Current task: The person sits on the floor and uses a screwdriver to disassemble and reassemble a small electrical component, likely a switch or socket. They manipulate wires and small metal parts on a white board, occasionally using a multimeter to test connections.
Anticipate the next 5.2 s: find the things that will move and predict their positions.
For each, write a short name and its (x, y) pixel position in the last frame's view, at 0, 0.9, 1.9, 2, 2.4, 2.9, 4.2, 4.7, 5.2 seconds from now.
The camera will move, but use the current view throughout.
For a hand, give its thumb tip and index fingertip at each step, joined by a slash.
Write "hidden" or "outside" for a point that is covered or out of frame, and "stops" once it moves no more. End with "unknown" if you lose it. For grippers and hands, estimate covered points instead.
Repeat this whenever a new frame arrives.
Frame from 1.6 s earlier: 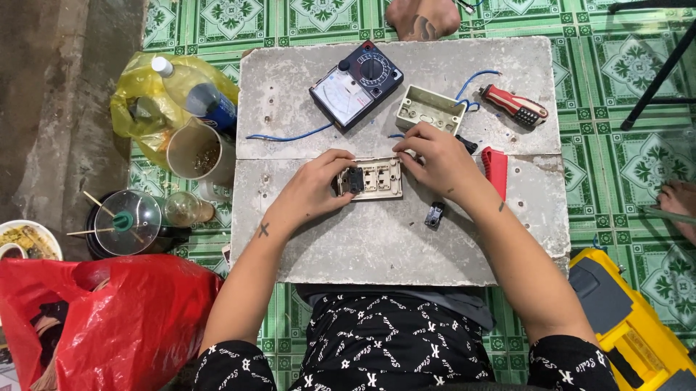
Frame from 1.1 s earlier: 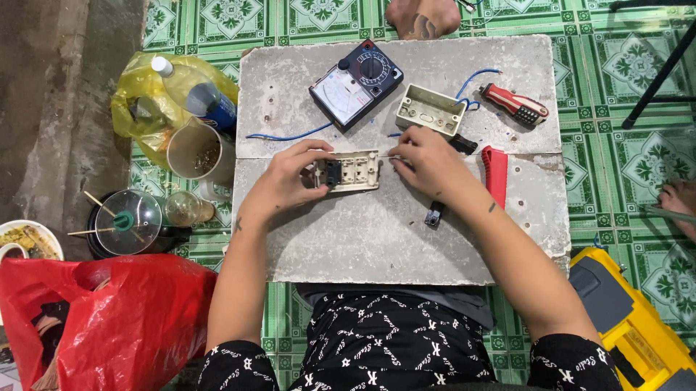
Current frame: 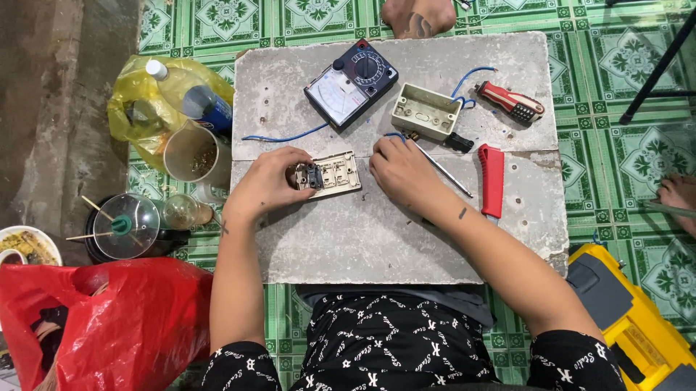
cream socket faceplate with black module: (327, 176) (333, 178) (339, 179) (340, 178) (347, 176) (357, 177) stops
left hand: (309, 195)/(309, 165) (313, 196)/(315, 166) (319, 195)/(320, 165) (320, 195)/(321, 166) (327, 195)/(331, 163) (355, 178)/(358, 160) (359, 159)/(366, 161) (357, 160)/(361, 164) (362, 168)/(366, 172)
right hand: (373, 166)/(379, 164) (382, 157)/(387, 156) (372, 163)/(378, 162) (372, 162)/(377, 160) (386, 153)/(389, 148) (378, 161)/(376, 164) (374, 160)/(369, 153) (381, 154)/(376, 151) (374, 168)/(369, 170)

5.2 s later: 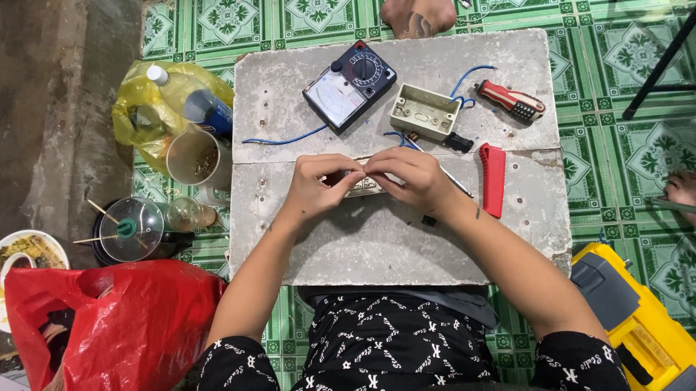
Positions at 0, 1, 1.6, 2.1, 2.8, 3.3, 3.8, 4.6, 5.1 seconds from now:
left hand: (360, 169)/(364, 172) (347, 183)/(350, 169) (341, 197)/(342, 164) stops
right hand: (372, 168)/(367, 171) (366, 180)/(365, 175) (364, 189)/(368, 186) (366, 190)/(369, 185) (355, 186)/(362, 184) (354, 190)/(359, 186) (358, 192)/(356, 190) (361, 195)/(359, 193) (361, 196)/(359, 193)

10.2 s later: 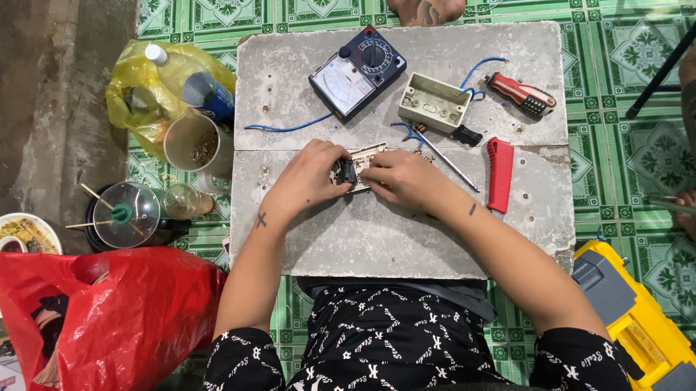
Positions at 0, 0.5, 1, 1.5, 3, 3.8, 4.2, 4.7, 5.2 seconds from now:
cream socket faceplate with black module: (358, 168) (357, 168) (358, 168) (357, 169) (351, 174) (341, 177) stops
left hand: (345, 188)/(346, 159) (344, 188)/(344, 158) (345, 189)/(344, 159) (345, 190)/(344, 158) (335, 192)/(338, 162) (327, 192)/(328, 163) stops
right hand: (370, 180)/(368, 178) (363, 188)/(364, 184) (363, 189)/(365, 186) (363, 188)/(368, 185) (399, 143)/(400, 140) (379, 154)/(384, 154) (389, 149)/(392, 144) (388, 164)/(389, 162) (392, 162)/(391, 154)

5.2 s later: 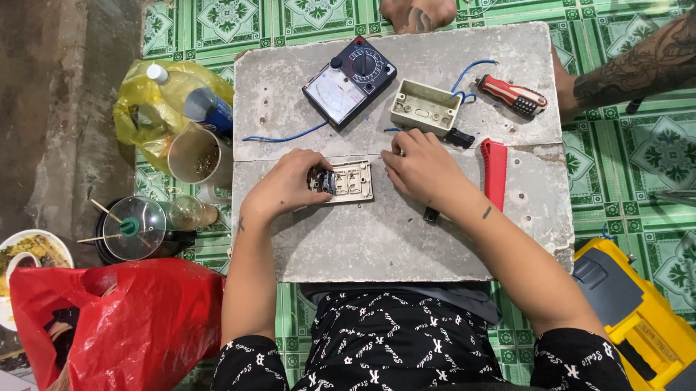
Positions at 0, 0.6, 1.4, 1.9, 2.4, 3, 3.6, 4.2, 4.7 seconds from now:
cream socket faceplate with black module: (340, 182) (340, 182) (339, 182) (340, 182) (340, 183) (348, 182) (362, 178) stops
left hand: (328, 198)/(327, 170) (328, 198)/(327, 170) (327, 199)/(326, 170) (329, 198)/(326, 171) (328, 198)/(326, 171) (335, 198)/(334, 169) (350, 193)/(355, 161) stops
right hand: (389, 167)/(388, 159) (388, 170)/(385, 163) (389, 164)/(392, 162) (390, 188)/(386, 164) (385, 168)/(391, 165) (382, 164)/(382, 165) (375, 181)/(374, 177) (387, 163)/(383, 160) (379, 172)/(377, 170)

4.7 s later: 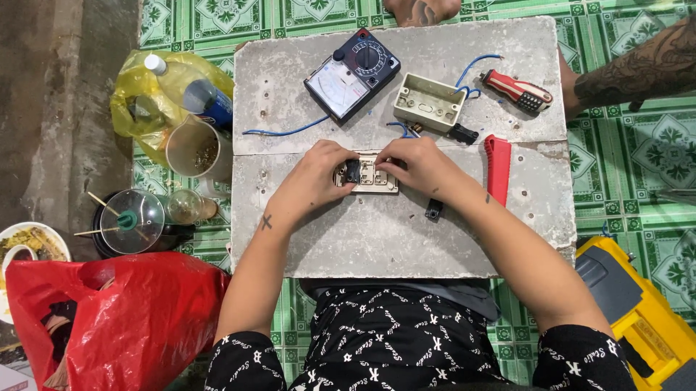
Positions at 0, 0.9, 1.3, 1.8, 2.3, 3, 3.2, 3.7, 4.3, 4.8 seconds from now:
thin metal contact strip: (375, 165) (367, 168) (369, 170) (366, 184) (365, 181) (367, 186) (366, 179) (366, 180) (363, 180) hidden
left hand: (349, 188)/(355, 158) (363, 173)/(371, 160) (363, 172)/(368, 164) (360, 183)/(363, 183) (358, 177)/(361, 180) (358, 182)/(360, 182) (359, 180)/(360, 181) (360, 180)/(359, 182) (352, 174)/(353, 166) (348, 189)/(354, 153)
right hand: (381, 166)/(379, 164) (375, 164)/(374, 164) (372, 167)/(372, 169) (371, 179)/(368, 185) (370, 178)/(370, 178) (370, 181)/(371, 179) (370, 178)/(368, 176) (369, 178)/(369, 178) (370, 175)/(369, 177) (368, 181)/(370, 177)

